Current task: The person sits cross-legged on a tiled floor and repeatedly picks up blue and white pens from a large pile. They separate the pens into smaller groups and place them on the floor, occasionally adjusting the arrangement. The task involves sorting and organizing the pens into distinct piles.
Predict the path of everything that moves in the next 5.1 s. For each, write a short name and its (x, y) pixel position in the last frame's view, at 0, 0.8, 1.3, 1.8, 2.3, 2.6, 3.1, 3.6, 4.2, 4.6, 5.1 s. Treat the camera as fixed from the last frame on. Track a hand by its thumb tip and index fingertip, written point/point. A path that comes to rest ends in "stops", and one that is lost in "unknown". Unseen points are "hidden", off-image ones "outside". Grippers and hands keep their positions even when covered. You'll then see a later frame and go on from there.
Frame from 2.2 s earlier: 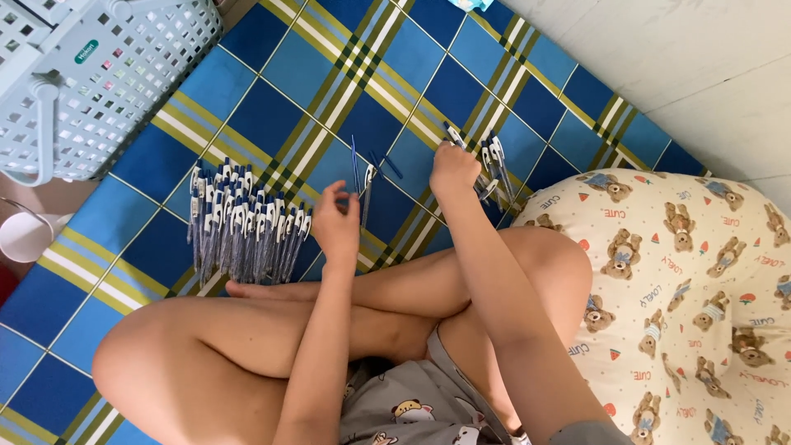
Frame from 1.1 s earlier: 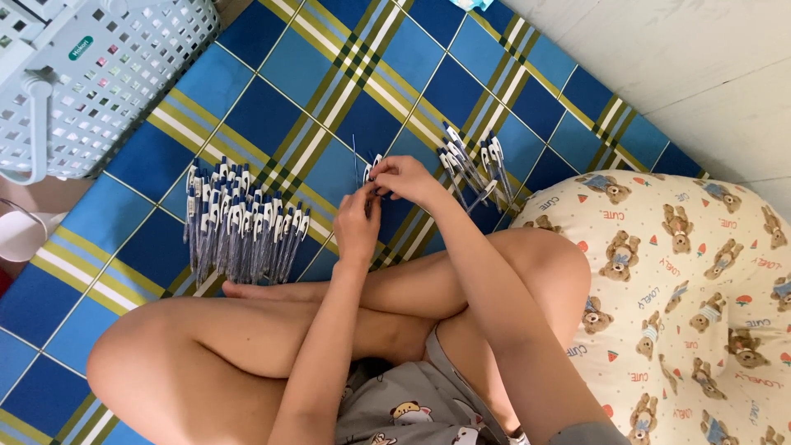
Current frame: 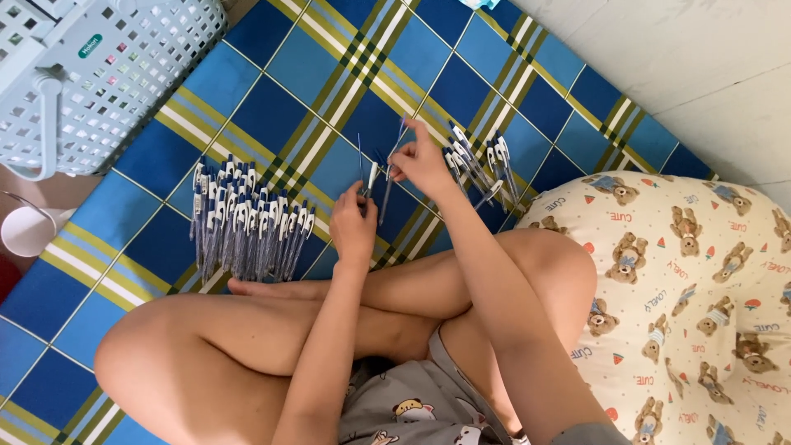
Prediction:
blue and white pen: (370, 185) (373, 185) (364, 184) (364, 182) (364, 181) (367, 182) (368, 182) (374, 184) (382, 190) (431, 177) hidden
thin blue ink refill: (361, 158) (361, 158) (361, 158) (361, 158) (361, 158) (361, 158) (361, 158) (361, 158) (361, 158) (361, 158) (383, 151)
left hand: (366, 199)/(361, 186) (367, 195)/(369, 185) (363, 191)/(364, 188) (362, 193)/(362, 183) (363, 196)/(361, 177) (361, 191)/(362, 174) (362, 192)/(365, 174) (369, 192)/(372, 175) (381, 190)/(393, 177) (362, 187)/(360, 181) (363, 185)/(363, 189)
right hand: (394, 157)/(403, 122) (400, 138)/(405, 101) (393, 174)/(396, 168) (380, 175)/(388, 157) (393, 173)/(393, 167) (392, 143)/(383, 131) (386, 147)/(376, 137) (385, 142)/(380, 151) (380, 155)/(379, 153) (405, 150)/(398, 134) (381, 147)/(392, 141)

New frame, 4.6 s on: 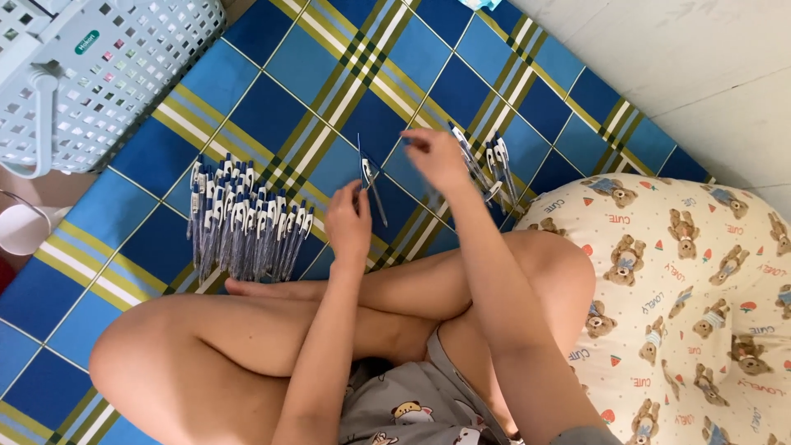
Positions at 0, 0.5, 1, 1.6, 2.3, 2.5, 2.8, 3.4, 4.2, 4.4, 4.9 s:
blue and white pen: (373, 192) (373, 192) (378, 180) (384, 177) (366, 176) (362, 177) (364, 177) (366, 177) (454, 206) hidden hidden
blue and white pen: hidden hidden hidden hidden hidden hidden hidden hidden (300, 218) (317, 217) (341, 228)
thin blue ink refill: (360, 155) (383, 151) (405, 148) (412, 139) hidden hidden hidden hidden hidden hidden hidden
left hand: (360, 188)/(359, 182) (362, 187)/(362, 190) (375, 197)/(370, 188) (374, 197)/(374, 191) (363, 196)/(362, 190) (364, 195)/(363, 190) (366, 196)/(364, 190) (371, 197)/(367, 191) (306, 227)/(300, 225) (310, 222)/(309, 230) (335, 228)/(331, 230)
right hand: (405, 152)/(397, 136) (381, 148)/(391, 142) (409, 128)/(419, 118) (423, 117)/(428, 106) (391, 159)/(388, 133) (391, 145)/(384, 129) (396, 131)/(387, 126) (377, 152)/(379, 156) (441, 214)/(444, 210) (452, 228)/(468, 224) (441, 196)/(453, 183)

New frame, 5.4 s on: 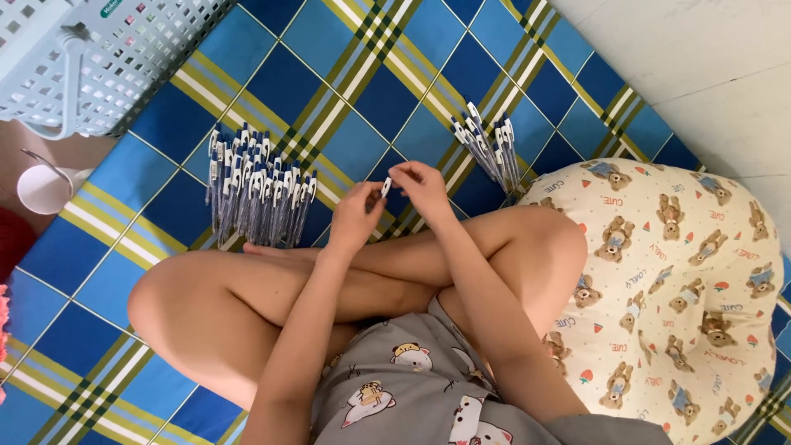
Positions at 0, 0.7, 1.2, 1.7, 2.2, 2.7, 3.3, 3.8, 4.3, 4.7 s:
blue and white pen: (381, 195) (375, 180) (366, 166) (356, 180) (344, 183) (357, 188) (359, 186) (367, 190) (369, 186) (405, 171)
left hand: (382, 197)/(383, 188) (373, 182)/(375, 175) (362, 166)/(364, 159) (351, 183)/(357, 173) (342, 178)/(347, 165) (358, 194)/(360, 179) (358, 194)/(360, 181) (366, 197)/(370, 183) (372, 195)/(369, 181) (363, 190)/(349, 181)
right hand: (390, 170)/(390, 172) (406, 163)/(396, 164) (401, 155)/(392, 155) (421, 143)/(411, 150) (416, 144)/(407, 146) (415, 143)/(410, 143) (411, 151)/(388, 151) (398, 155)/(388, 161) (384, 164)/(377, 174) (398, 158)/(398, 139)

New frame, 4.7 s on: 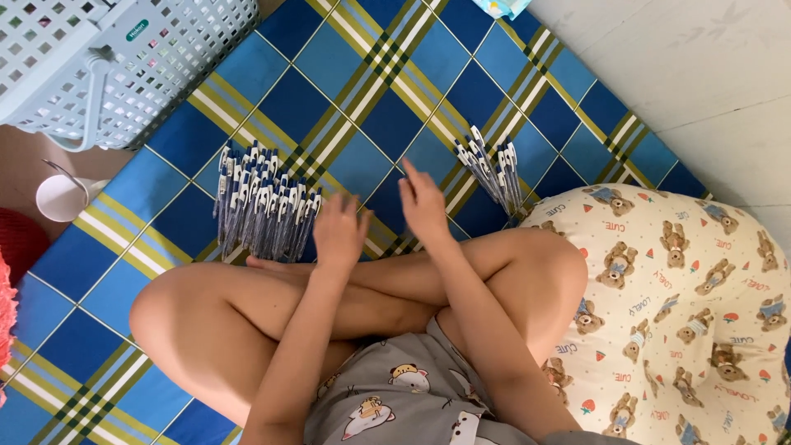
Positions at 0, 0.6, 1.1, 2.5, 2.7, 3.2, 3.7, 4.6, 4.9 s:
blue and white pen: (411, 193) (465, 172) (465, 172) (465, 172) (465, 172) (465, 172) (465, 172) (465, 172) hidden
blue and white pen: hidden (328, 217) (373, 210) (372, 197) (368, 191) (332, 199) (336, 219) (356, 213) (359, 213)
left hand: (369, 210)/(356, 200) (339, 212)/(336, 212) (375, 210)/(378, 201) (367, 189)/(371, 190) (361, 184)/(367, 184) (335, 198)/(341, 190) (338, 200)/(354, 194) (358, 216)/(359, 195) (362, 218)/(365, 196)
right hand: (405, 180)/(404, 161) (378, 206)/(382, 197) (387, 187)/(381, 192) (383, 177)/(371, 194) (389, 179)/(376, 186) (400, 173)/(392, 177) (408, 166)/(399, 179) (410, 174)/(388, 174) (399, 173)/(386, 178)

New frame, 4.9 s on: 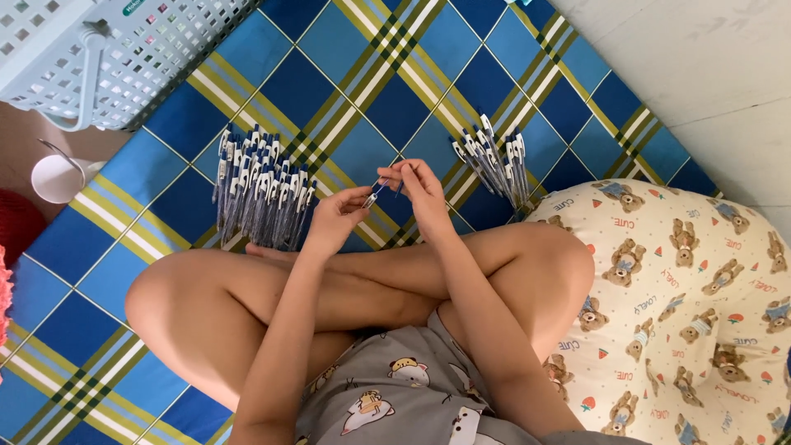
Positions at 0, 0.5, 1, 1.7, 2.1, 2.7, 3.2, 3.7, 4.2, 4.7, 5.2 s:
blue and white pen: (365, 205) (370, 216) (372, 205) (470, 165) (472, 167) (472, 167) hidden hidden hidden hidden hidden
blue and white pen: hidden hidden hidden (301, 194) (363, 199) (375, 198) (373, 204) (368, 198) (370, 185) (353, 179) (344, 187)
left hand: (367, 210)/(370, 188) (379, 213)/(382, 194) (373, 211)/(371, 183) (318, 203)/(307, 188) (365, 199)/(365, 189) (380, 197)/(383, 199) (376, 203)/(378, 200) (371, 201)/(375, 189) (362, 177)/(368, 177) (350, 181)/(353, 170) (343, 182)/(351, 177)
right hand: (407, 165)/(394, 169) (389, 173)/(381, 178) (386, 181)/(381, 199) (434, 167)/(460, 138) (368, 193)/(371, 193) (396, 174)/(383, 174) (445, 155)/(432, 157) (421, 164)/(403, 169) (387, 171)/(375, 178) (395, 167)/(389, 165) (419, 157)/(412, 164)

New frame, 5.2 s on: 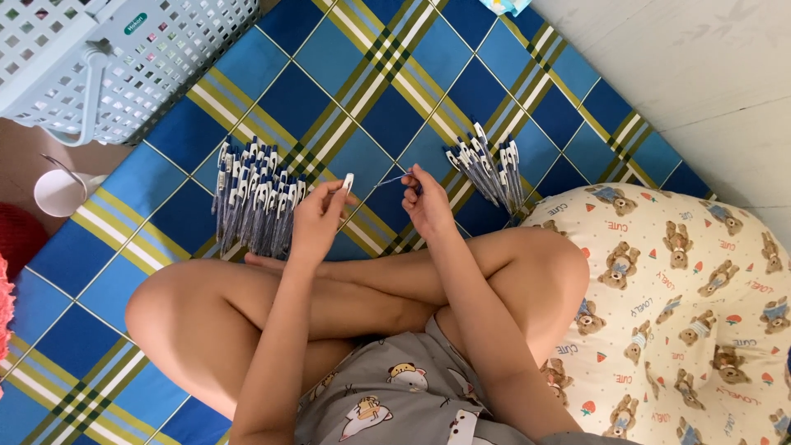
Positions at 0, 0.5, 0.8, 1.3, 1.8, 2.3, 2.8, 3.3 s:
blue and white pen: (342, 195) (352, 199) (355, 200) (365, 207) (370, 204) (372, 199) (448, 160) (445, 164)
blue and white pen: hidden hidden hidden hidden hidden hidden (278, 194) (345, 197)
left hand: (340, 190)/(349, 185) (356, 202)/(356, 191) (359, 204)/(358, 193) (367, 210)/(369, 200) (372, 209)/(372, 199) (368, 211)/(365, 195) (294, 196)/(288, 183) (352, 195)/(353, 178)
right hand: (415, 165)/(408, 172) (416, 162)/(408, 168) (414, 164)/(405, 170) (402, 171)/(387, 172) (387, 175)/(375, 178) (362, 200)/(366, 195) (430, 162)/(452, 142) (374, 192)/(368, 188)

